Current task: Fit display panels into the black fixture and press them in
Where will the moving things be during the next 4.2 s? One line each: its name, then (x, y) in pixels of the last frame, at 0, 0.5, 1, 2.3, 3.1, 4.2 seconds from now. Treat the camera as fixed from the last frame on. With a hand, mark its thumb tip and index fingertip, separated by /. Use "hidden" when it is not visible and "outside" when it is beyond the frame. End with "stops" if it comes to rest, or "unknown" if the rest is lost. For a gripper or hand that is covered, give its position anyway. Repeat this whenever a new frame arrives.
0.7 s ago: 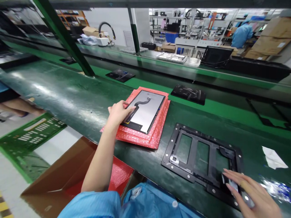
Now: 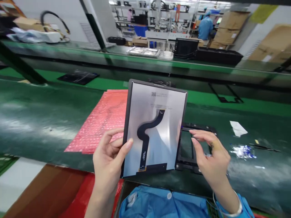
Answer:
display panel: (154, 128) (174, 138) (163, 127) hidden (195, 149) (183, 144)
left hand: (135, 139)/(124, 132) (171, 141)/(155, 133) (157, 128)/(149, 117) (162, 147)/(160, 130) (164, 152)/(168, 140) (164, 149)/(167, 141)
right hand: (195, 140)/(193, 139) (208, 139)/(204, 139) (255, 147)/(254, 152) unknown

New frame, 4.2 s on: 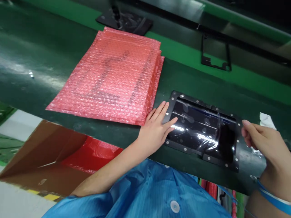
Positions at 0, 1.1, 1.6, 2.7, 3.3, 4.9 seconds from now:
display panel: (202, 130) (249, 135) (282, 136) (248, 56) (228, 43) (228, 43)
thin black plastic frame: (216, 53) (216, 53) (216, 53) (216, 53) (165, 24) (201, 135)
pink bubble wrap sheet: (109, 78) (109, 78) (109, 78) (109, 78) (86, 79) (76, 181)
left hand: (172, 128)/(176, 120) (219, 116)/(214, 105) (198, 85)/(186, 100) (129, 75)/(127, 66) (123, 79)/(123, 68) (23, 102)/(26, 101)
right hand: (242, 121)/(244, 137) (237, 111)/(240, 121) (267, 113)/(244, 123) (254, 61)/(258, 62) (149, 46)/(156, 43) (224, 159)/(217, 148)

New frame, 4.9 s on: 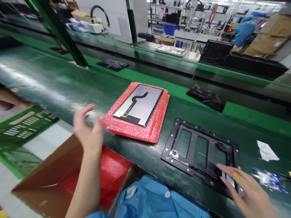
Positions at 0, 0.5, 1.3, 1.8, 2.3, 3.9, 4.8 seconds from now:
display panel: (139, 105) (152, 116) (180, 138) (183, 126) (188, 135) hidden hidden
thin black plastic frame: (202, 154) (201, 155) (218, 154) stops
bunch of blue and clear film scraps: (271, 180) (271, 180) (271, 180) (271, 180) (265, 171) hidden hidden
right hand: (225, 179)/(218, 168) (224, 173)/(216, 167) (215, 144)/(213, 146) (286, 176)/(287, 183) (269, 178)/(261, 164) unknown

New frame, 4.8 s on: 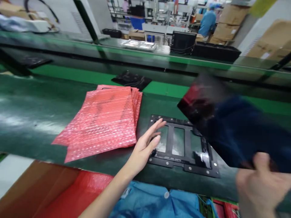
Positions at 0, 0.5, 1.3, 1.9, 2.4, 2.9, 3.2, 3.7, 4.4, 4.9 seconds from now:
display panel: hidden (181, 150) (147, 146) (144, 141) (147, 137) (164, 130) (179, 131) (193, 134) (189, 134) (184, 123)
left hand: (161, 136)/(163, 120) (151, 148)/(150, 129) (153, 151)/(156, 134) (152, 149)/(158, 141) (153, 149)/(158, 142) (166, 152)/(167, 140) (210, 179)/(209, 164) (189, 133)/(190, 123) (184, 127)/(185, 114) (157, 109)/(153, 120)

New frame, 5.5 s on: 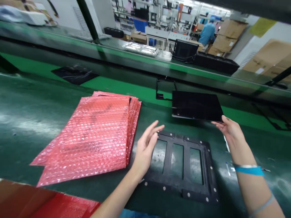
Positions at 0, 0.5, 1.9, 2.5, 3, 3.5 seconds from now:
display panel: (197, 107) (194, 100) (177, 123) stops
thin black plastic frame: (165, 90) (165, 90) hidden (182, 171) stops
pink bubble wrap sheet: (93, 138) (93, 138) (72, 153) outside outside outside
left hand: (157, 132)/(158, 122) (161, 147)/(165, 133) (92, 142)/(94, 144) (52, 196)/(51, 202) (91, 127)/(84, 119) unknown
right hand: (218, 113)/(219, 118) (185, 96)/(190, 93) unknown

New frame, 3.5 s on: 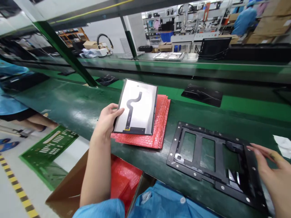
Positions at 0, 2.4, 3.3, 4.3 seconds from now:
display panel: hidden (246, 170) (239, 166) (215, 157)
right hand: (257, 152)/(252, 148) (261, 159)/(262, 147) (251, 153)/(255, 145) unknown

